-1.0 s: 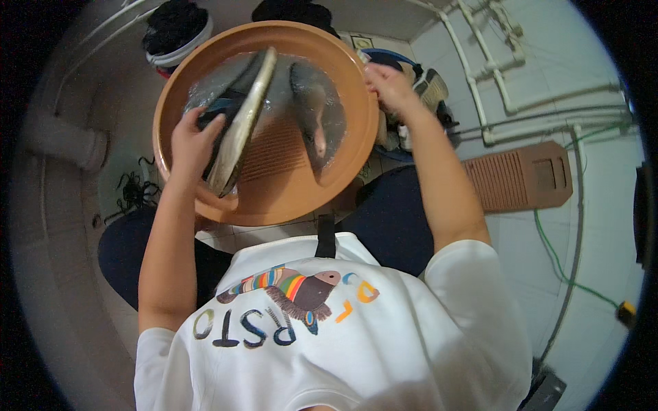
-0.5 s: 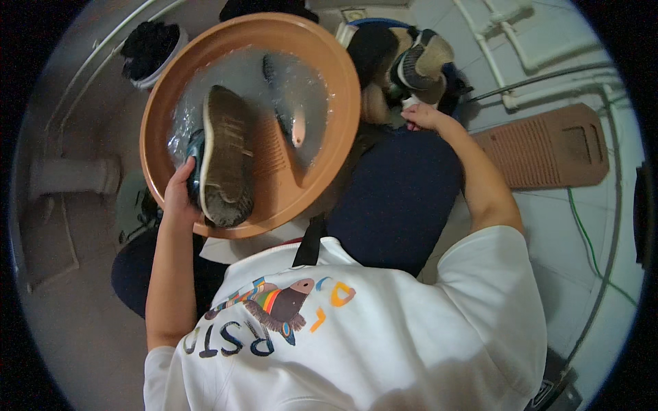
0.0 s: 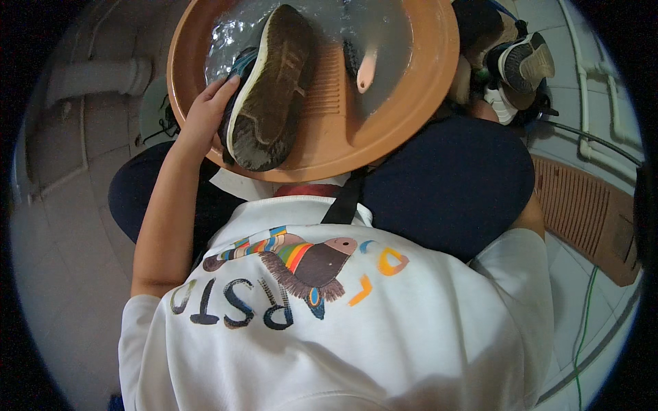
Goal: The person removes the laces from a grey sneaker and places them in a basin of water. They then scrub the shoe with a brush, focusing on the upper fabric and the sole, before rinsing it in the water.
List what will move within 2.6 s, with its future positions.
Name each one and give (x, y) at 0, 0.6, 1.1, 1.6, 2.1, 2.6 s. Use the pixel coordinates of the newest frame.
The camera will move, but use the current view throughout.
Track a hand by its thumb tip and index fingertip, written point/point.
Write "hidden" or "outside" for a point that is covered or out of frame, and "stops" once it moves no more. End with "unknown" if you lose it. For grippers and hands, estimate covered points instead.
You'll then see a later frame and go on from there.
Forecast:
grey sneaker with white sole edge: (267, 90) (275, 87) (292, 100) (283, 104) (269, 100) (273, 74)
white soap bar: hidden (449, 14) (277, 70) (292, 38) (319, 37) (264, 59)
left hand: (236, 76)/(234, 81) (277, 108)/(256, 70) (287, 132)/(280, 74) (282, 144)/(272, 78) (256, 89)/(254, 67) (244, 61)/(243, 52)
right hand: (463, 111)/(469, 104) (466, 28)/(454, 3) (271, 68)/(273, 48) (294, 34)/(303, 32) (313, 43)/(316, 40) (268, 66)/(275, 42)

